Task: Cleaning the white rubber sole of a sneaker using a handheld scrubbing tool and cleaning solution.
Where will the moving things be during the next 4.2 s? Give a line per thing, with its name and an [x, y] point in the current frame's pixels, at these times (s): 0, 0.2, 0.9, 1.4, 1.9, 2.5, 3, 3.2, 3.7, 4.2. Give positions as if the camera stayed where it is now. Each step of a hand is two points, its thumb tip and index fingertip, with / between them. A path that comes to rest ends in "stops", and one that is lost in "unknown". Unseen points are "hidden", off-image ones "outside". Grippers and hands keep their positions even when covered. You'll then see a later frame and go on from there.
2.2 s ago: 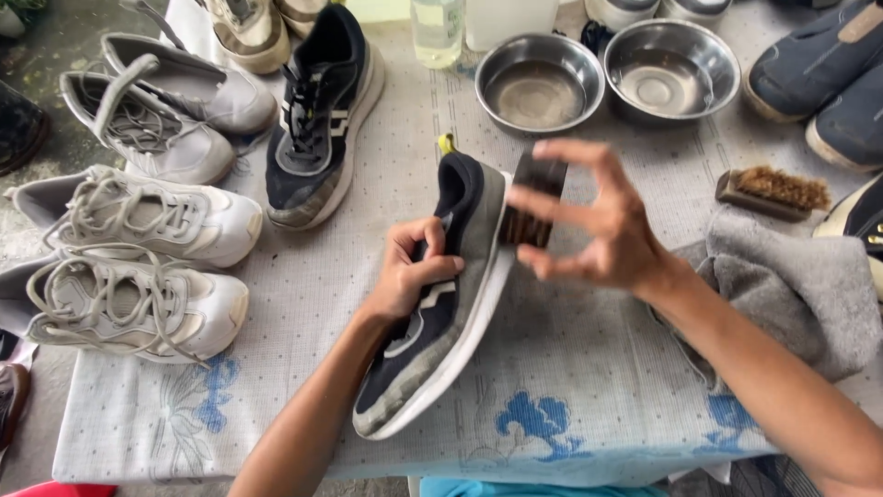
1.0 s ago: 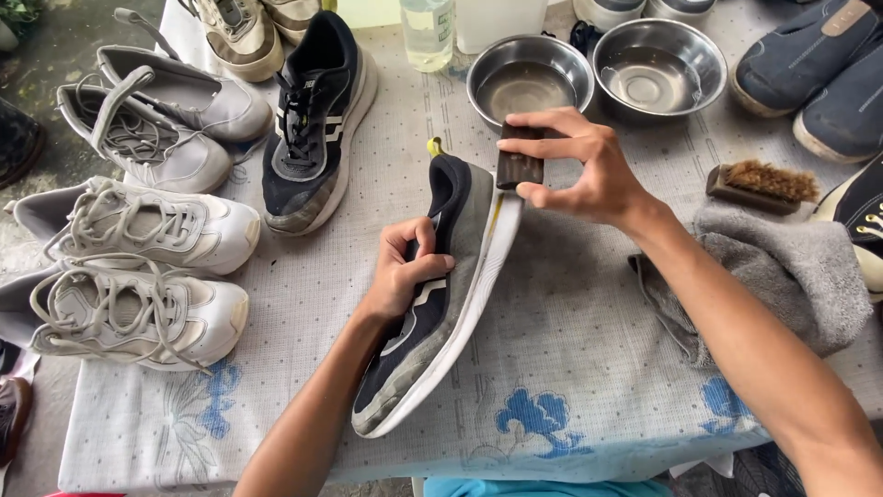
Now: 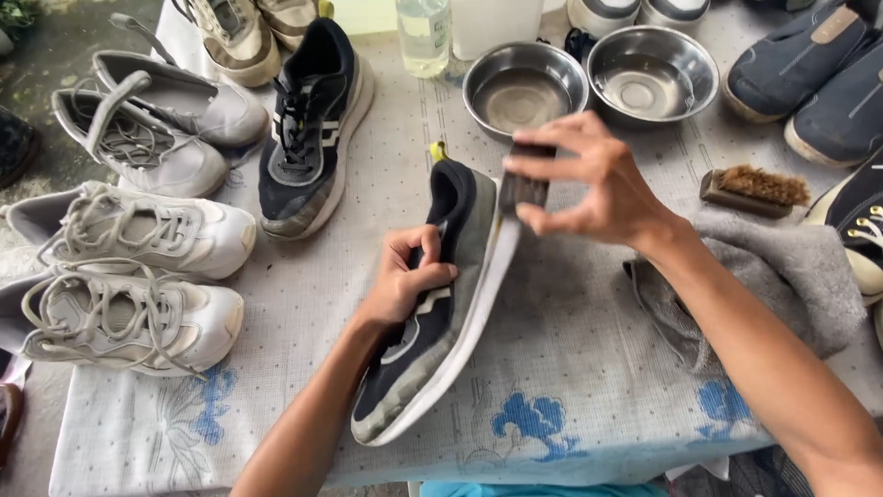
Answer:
black and grey sneaker with white sole: [439, 301] [444, 304] [440, 301] [437, 298] [437, 303] [436, 301] [439, 299] [441, 299] [434, 284] [429, 271]
dark wooden scrub brush with white bristles: [526, 175] [530, 183] [528, 213] [513, 248] [510, 258] [516, 248] [508, 283] [510, 280] [490, 289] [480, 298]
left hand: [461, 270]/[424, 272] [467, 274]/[431, 276] [464, 271]/[427, 273] [461, 267]/[426, 272] [463, 269]/[428, 273] [463, 267]/[430, 274] [464, 262]/[433, 272] [459, 261]/[427, 270] [446, 239]/[420, 254] [435, 226]/[409, 242]
right hand: [517, 209]/[509, 168] [524, 214]/[511, 173] [510, 256]/[503, 209] [495, 297]/[486, 247] [494, 295]/[486, 247] [499, 302]/[491, 246] [489, 348]/[476, 286] [481, 350]/[479, 281] [484, 361]/[468, 287] [472, 363]/[454, 291]

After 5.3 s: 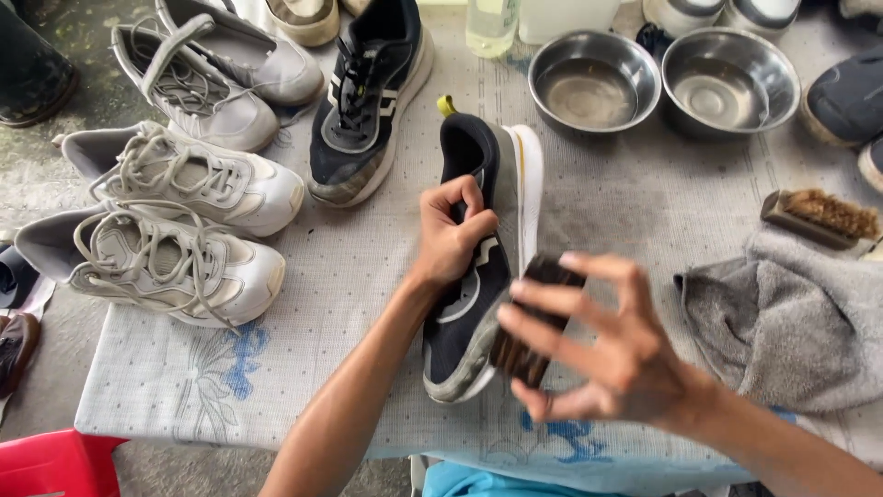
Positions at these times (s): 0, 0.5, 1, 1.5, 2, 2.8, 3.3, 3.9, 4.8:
dark wooden scrub brush with white bristles: [535, 320] [563, 262] [551, 276] [552, 269] [553, 237] [560, 219] [563, 190] [558, 177] [546, 177]
right hand: [511, 376]/[511, 313] [524, 338]/[530, 268] [530, 339]/[530, 269] [540, 313]/[532, 251] [547, 291]/[528, 239] [546, 281]/[537, 221] [549, 245]/[537, 195] [540, 239]/[531, 191] [534, 228]/[521, 184]

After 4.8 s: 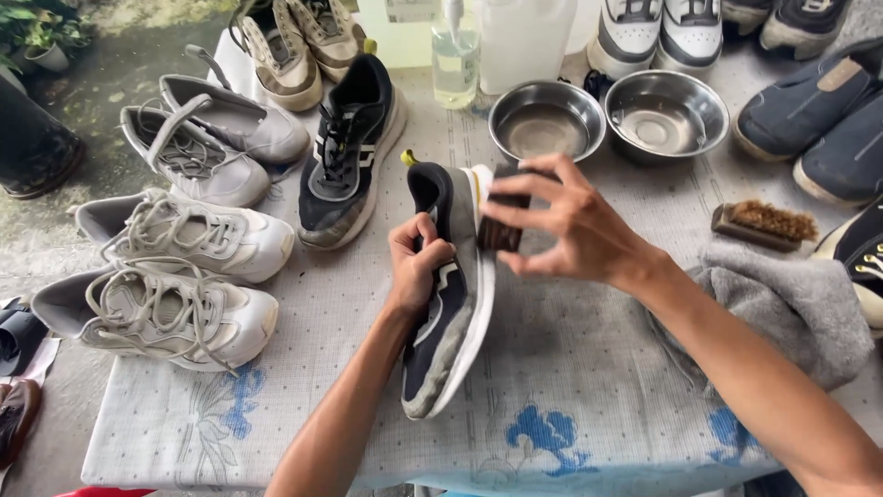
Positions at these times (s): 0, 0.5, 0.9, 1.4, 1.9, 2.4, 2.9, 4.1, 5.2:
dark wooden scrub brush with white bristles: [506, 208] [495, 223] [489, 198] [492, 221] [500, 187] [505, 188] [503, 204] [499, 196] [495, 169]
right hand: [501, 255]/[485, 217] [496, 263]/[473, 224] [493, 256]/[470, 207] [500, 265]/[460, 216] [501, 244]/[477, 200] [503, 246]/[482, 201] [499, 248]/[480, 205] [499, 242]/[477, 201] [497, 222]/[469, 179]

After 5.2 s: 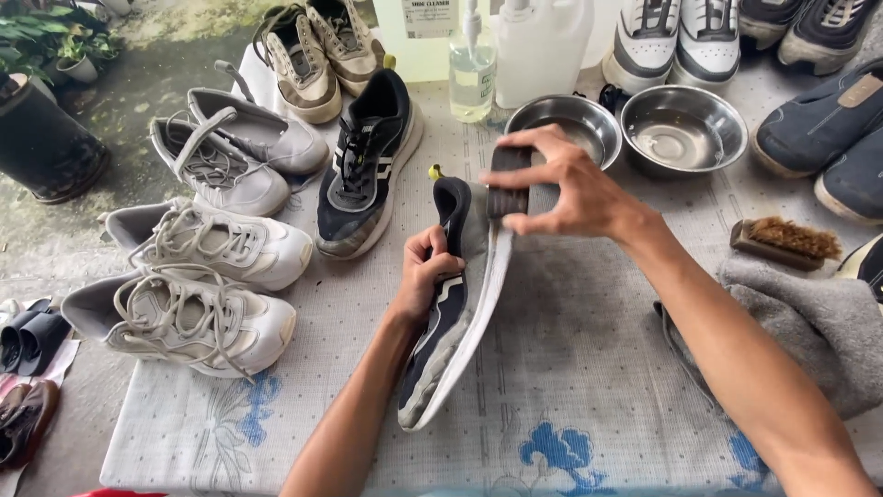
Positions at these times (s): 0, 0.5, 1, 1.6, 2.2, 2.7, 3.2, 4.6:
black and grey sneaker with white sole: [454, 300] [457, 303] [456, 298] [446, 312] [466, 319] stops
dark wooden scrub brush with white bristles: [508, 182] [512, 176] [516, 182] [526, 191] [525, 202] [522, 202] [529, 200] [531, 203]
left hand: [467, 264]/[436, 265] [470, 267]/[440, 268] [467, 264]/[436, 265] [458, 272]/[426, 272] [489, 281]/[451, 291] stops
right hand: [509, 235]/[483, 192] [516, 218]/[491, 175] [514, 210]/[480, 174] [519, 205]/[495, 182] [533, 205]/[504, 182] [532, 216]/[515, 177] [540, 204]/[514, 181] [526, 230]/[523, 180]

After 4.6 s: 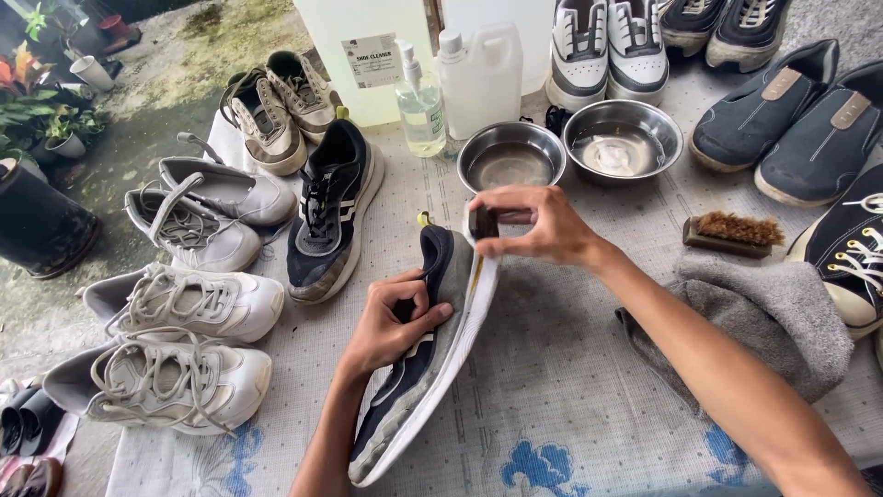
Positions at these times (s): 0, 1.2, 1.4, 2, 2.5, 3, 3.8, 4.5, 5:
dark wooden scrub brush with white bristles: [481, 225] [491, 229] [505, 232] [507, 230] [511, 237] [516, 230] [517, 230] [514, 230] [510, 229]
right hand: [478, 252]/[473, 204] [497, 248]/[473, 216] [510, 249]/[486, 217] [508, 234]/[491, 220] [522, 238]/[498, 224] [522, 257]/[499, 220] [515, 256]/[506, 215] [515, 217]/[506, 216] [515, 202]/[503, 218]

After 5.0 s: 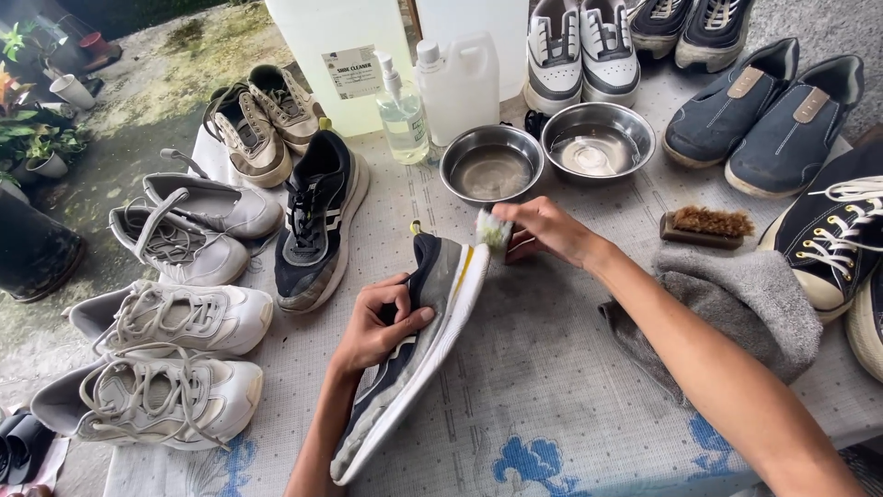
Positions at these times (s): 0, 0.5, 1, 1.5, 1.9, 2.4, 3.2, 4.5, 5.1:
black and grey sneaker with white sole: [414, 352] [411, 351] [412, 352] [412, 348] [412, 352] [413, 349] [404, 345] [410, 331] [413, 328]
dark wooden scrub brush with white bristles: [495, 232] [491, 228] [490, 229] [493, 232] [486, 238] [487, 233] [480, 280] [448, 337] [449, 383]
left hand: [434, 310]/[394, 326] [425, 306]/[388, 322] [428, 310]/[390, 324] [428, 307]/[389, 322] [432, 310]/[392, 325] [430, 309]/[392, 324] [429, 302]/[392, 322] [406, 269]/[387, 302] [411, 267]/[391, 301]
right hand: [499, 206]/[489, 221] [492, 207]/[499, 231] [490, 217]/[485, 216] [484, 232]/[481, 220] [478, 249]/[468, 223] [471, 245]/[468, 226] [467, 312]/[455, 259] [449, 395]/[422, 342] [442, 453]/[421, 402]

